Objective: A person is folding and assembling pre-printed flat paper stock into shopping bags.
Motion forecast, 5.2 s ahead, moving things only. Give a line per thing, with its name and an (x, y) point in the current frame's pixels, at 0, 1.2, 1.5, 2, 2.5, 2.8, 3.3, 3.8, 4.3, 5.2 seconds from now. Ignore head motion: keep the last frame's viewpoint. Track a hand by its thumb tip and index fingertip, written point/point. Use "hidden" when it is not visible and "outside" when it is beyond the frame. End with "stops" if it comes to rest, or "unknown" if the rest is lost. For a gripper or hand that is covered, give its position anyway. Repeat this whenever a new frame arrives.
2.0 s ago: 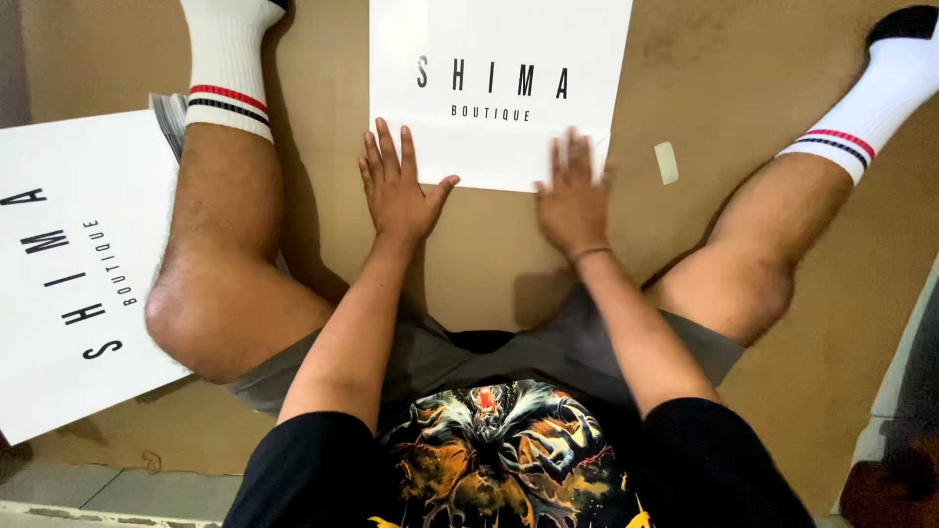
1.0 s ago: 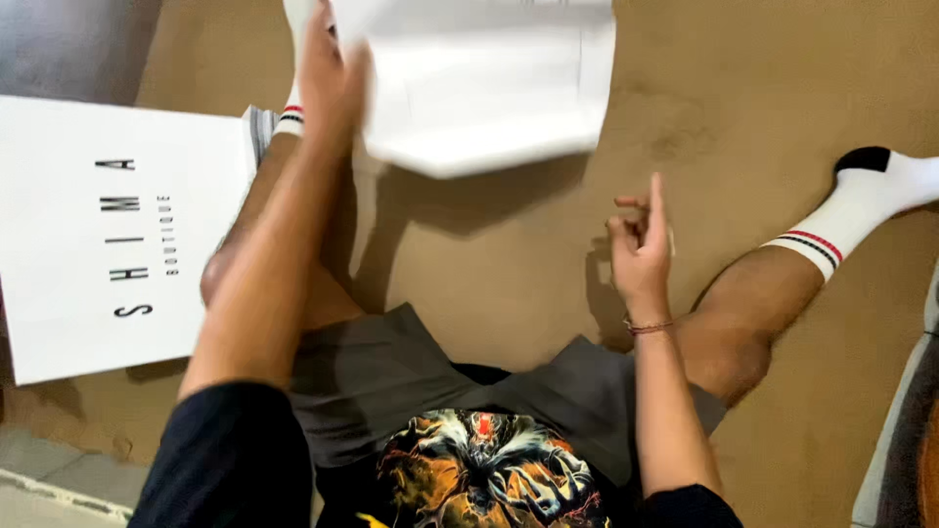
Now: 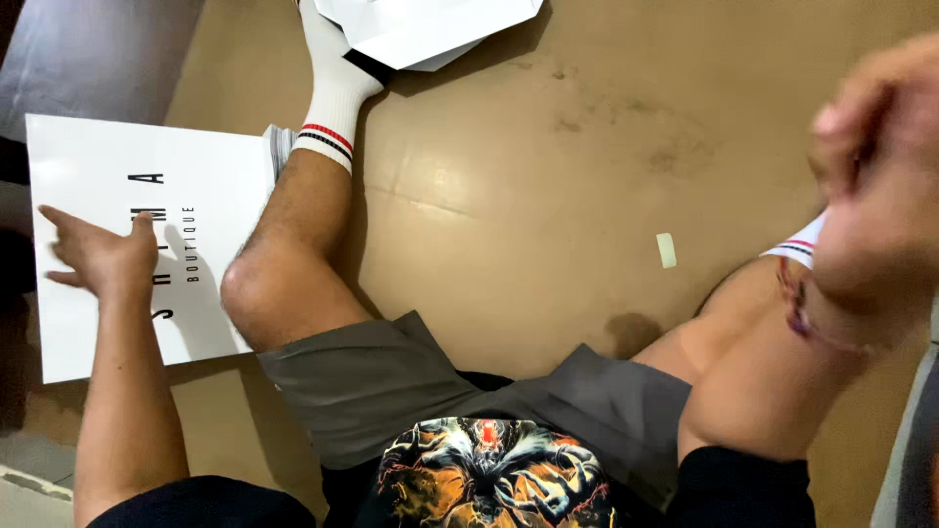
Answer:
white SHIMA paper bag: (154, 246) (142, 203) (236, 95) (507, 169) (485, 225) (483, 225) (480, 225) (479, 225) (460, 241) (458, 244)
left hand: (143, 218)/(37, 210) (33, 167)/(21, 167) (150, 77)/(157, 73) (416, 120)/(407, 109) (437, 235)/(410, 194) (436, 236)/(406, 193) (436, 237)/(405, 192) (437, 237)/(416, 187) (546, 215)/(556, 190) (522, 236)/(531, 203)
right hand: (890, 98)/(835, 119) outside/(872, 122) outside outside outside/(908, 111) (668, 33)/outside (820, 37)/outside (592, 168)/(624, 149) (562, 222)/(600, 193) unknown

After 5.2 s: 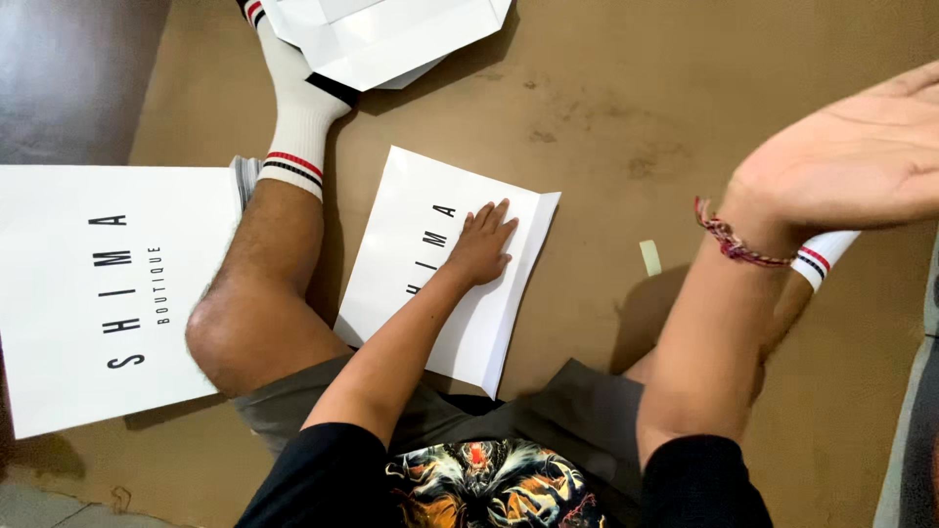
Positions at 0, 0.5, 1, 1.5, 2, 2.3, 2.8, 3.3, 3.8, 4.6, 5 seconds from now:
white SHIMA paper bag: (440, 267) (437, 266) (442, 275) (442, 272) (440, 269) (446, 272) (438, 246) (439, 244) (438, 246) (537, 160) (549, 161)
small pale creasing tool: (650, 257) (650, 257) (650, 257) (650, 257) (650, 257) (650, 257) (644, 273) (567, 204) (591, 276) (603, 278) (603, 278)
left hand: (505, 255)/(513, 220) (519, 236)/(526, 208) (521, 228)/(533, 207) (532, 231)/(542, 215) (529, 225)/(542, 203) (531, 227)/(542, 208) (541, 235)/(555, 209) (543, 236)/(542, 187) (537, 240)/(534, 212) (567, 342)/(588, 251) (547, 332)/(581, 252)

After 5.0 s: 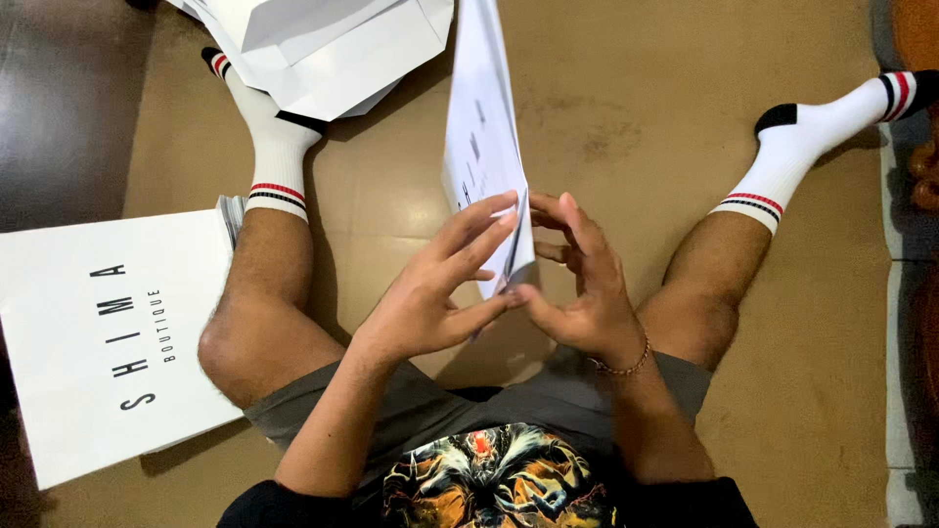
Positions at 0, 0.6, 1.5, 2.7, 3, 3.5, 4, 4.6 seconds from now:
white SHIMA paper bag: (484, 147) (492, 175) (470, 191) (435, 202) (435, 199) (437, 202) (439, 193) (443, 210)
small pale creasing tool: (571, 256) (571, 256) (571, 256) (571, 256) (575, 256) (514, 292) (546, 291) hidden
left hand: (512, 299)/(520, 216) (413, 260)/(439, 243) (467, 285)/(468, 276) (509, 267)/(506, 241) (519, 273)/(505, 238) (513, 255)/(507, 231) (402, 287)/(397, 269) (502, 294)/(478, 242)
right hand: (510, 297)/(568, 192) (569, 263)/(550, 233) (500, 288)/(490, 270) (521, 287)/(528, 275) (579, 272)/(580, 256) (523, 303)/(512, 299) (518, 299)/(515, 294) (533, 289)/(521, 285)

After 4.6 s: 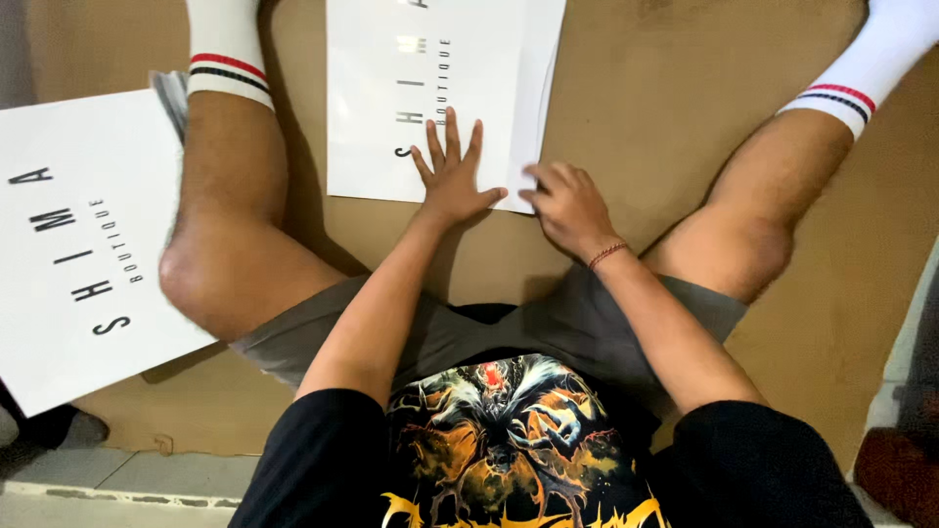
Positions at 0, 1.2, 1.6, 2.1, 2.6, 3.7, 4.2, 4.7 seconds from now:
white SHIMA paper bag: (437, 81) (435, 84) (434, 87) (436, 74) (481, 12) (443, 39) (498, 46) (437, 64)
small pale creasing tool: hidden (538, 205) (547, 166) (583, 111) stops
left hand: (508, 191)/(481, 125) (508, 183)/(476, 116) (505, 187)/(474, 118) (491, 161)/(477, 123) (557, 203)/(535, 107) (442, 216)/(380, 157) (470, 189)/(474, 177) (488, 146)/(444, 131)
right hand: (545, 186)/(530, 180) (539, 212)/(536, 206) (545, 172)/(556, 179) (530, 191)/(531, 184) (570, 189)/(586, 105) (555, 178)/(537, 168) (529, 187)/(520, 165) (552, 144)/(558, 142)

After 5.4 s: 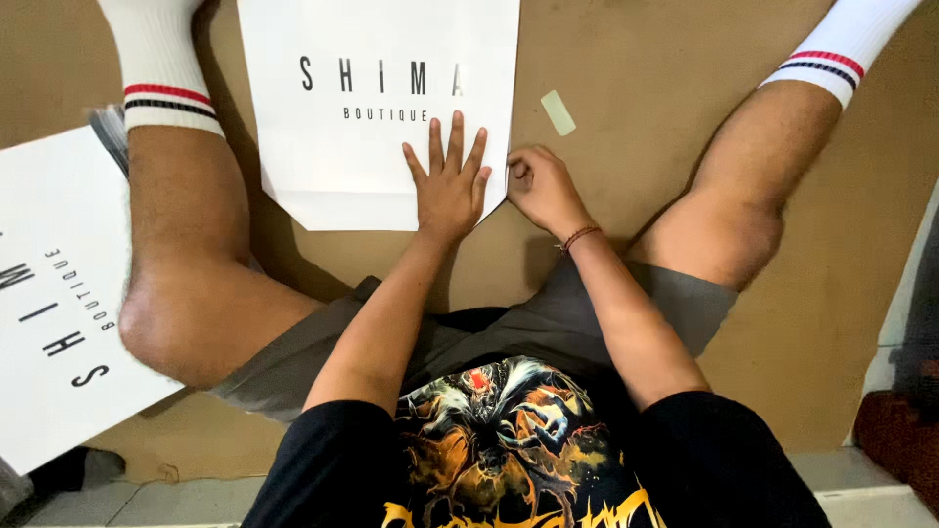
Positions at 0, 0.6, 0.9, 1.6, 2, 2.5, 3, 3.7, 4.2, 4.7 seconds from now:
white SHIMA paper bag: (381, 91) (381, 91) (381, 90) (389, 77) (392, 85) (390, 79) (445, 82) (441, 93) (439, 84) (441, 78)
small pale creasing tool: (558, 111) (558, 111) (558, 111) (515, 103) (503, 187) (520, 215) (520, 215) (520, 215) (529, 212) outside
left hand: (489, 167)/(487, 129) (490, 164)/(485, 127) (492, 163)/(484, 127) (518, 180)/(489, 114) (488, 148)/(491, 107) (303, 143)/(293, 135) (349, 148)/(336, 131) (421, 126)/(386, 97) (409, 119)/(390, 122) (414, 134)/(405, 148)
right hand: (516, 191)/(508, 164) (511, 178)/(513, 171) (510, 181)/(513, 170) (524, 105)/(522, 100) (511, 190)/(504, 195) (521, 189)/(509, 176) (568, 119)/(577, 84) (514, 110)/(544, 57) (538, 209)/(531, 198) (569, 37)/(556, 27)

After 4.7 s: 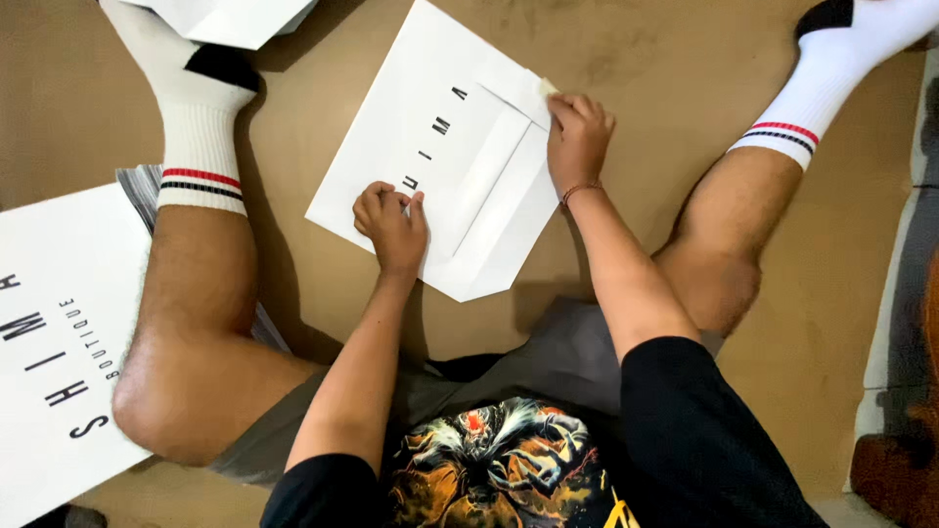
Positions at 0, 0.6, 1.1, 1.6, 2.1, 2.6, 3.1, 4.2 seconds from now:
white SHIMA paper bag: (443, 150) (448, 173) (451, 192) (446, 175) (449, 165) (452, 155) (449, 149) (28, 109)
small pale creasing tool: (546, 89) hidden hidden (604, 172) stops
left hand: (419, 197)/(410, 210) (465, 212)/(413, 193) (400, 223)/(364, 182) (351, 232)/(363, 216) (377, 262)/(370, 248) (408, 217)/(390, 182) (434, 220)/(391, 179) (50, 72)/(59, 74)
right hand: (556, 116)/(545, 107) (462, 309)/(459, 311) (579, 160)/(584, 134) (538, 238)/(539, 195) (540, 235)/(551, 221) (447, 224)/(436, 189) (525, 220)/(550, 178) (489, 112)/(476, 83)

